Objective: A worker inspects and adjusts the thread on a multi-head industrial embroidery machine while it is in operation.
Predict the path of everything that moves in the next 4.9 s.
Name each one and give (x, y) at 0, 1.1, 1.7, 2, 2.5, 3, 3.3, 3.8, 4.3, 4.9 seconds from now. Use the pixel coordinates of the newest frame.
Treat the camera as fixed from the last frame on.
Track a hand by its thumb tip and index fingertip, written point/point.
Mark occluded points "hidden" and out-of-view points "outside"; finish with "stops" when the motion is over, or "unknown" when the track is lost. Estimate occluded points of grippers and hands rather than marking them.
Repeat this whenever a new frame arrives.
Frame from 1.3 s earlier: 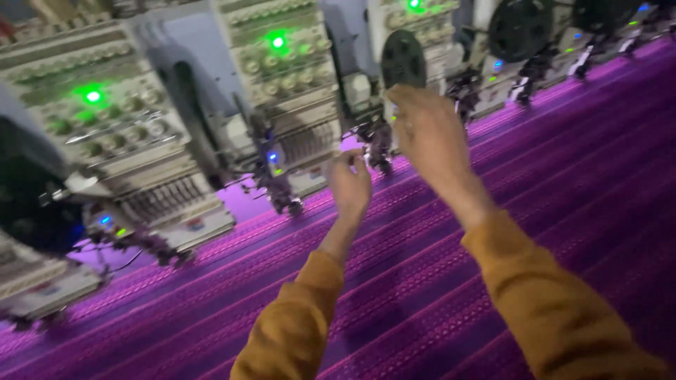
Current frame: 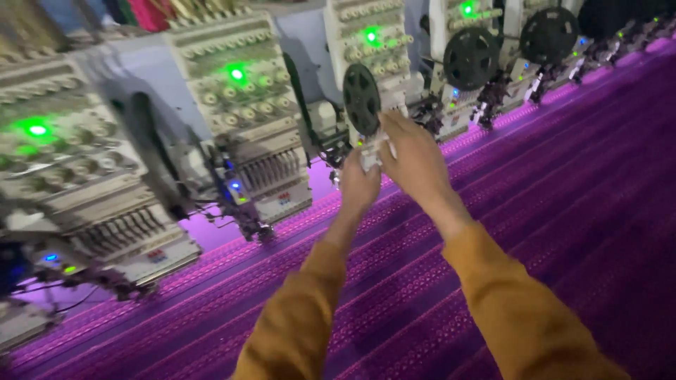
black sequin reel: (361, 99) (379, 97) stops
black sequin reel: (471, 58) (471, 58) (471, 58) (471, 58) (471, 58) (471, 58) (471, 58) (471, 58) (471, 58) (528, 33)

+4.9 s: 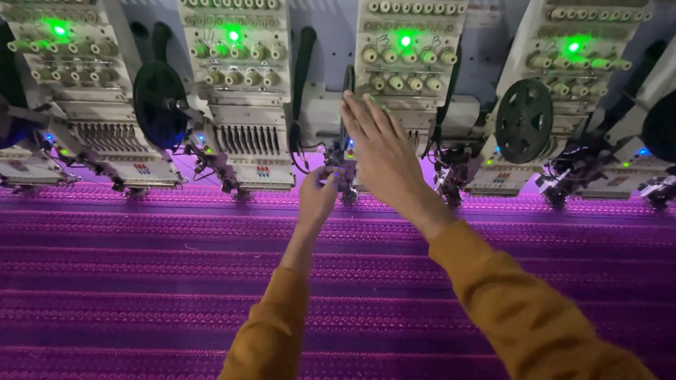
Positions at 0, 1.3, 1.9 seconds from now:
black sequin reel: (349, 100) (569, 121) (603, 117)
left hand: (338, 175)/(343, 170) (506, 174)/(498, 167) (501, 194)/(495, 178)
right hand: (363, 150)/(342, 109) (568, 146)/(564, 106) (630, 202)/(608, 180)

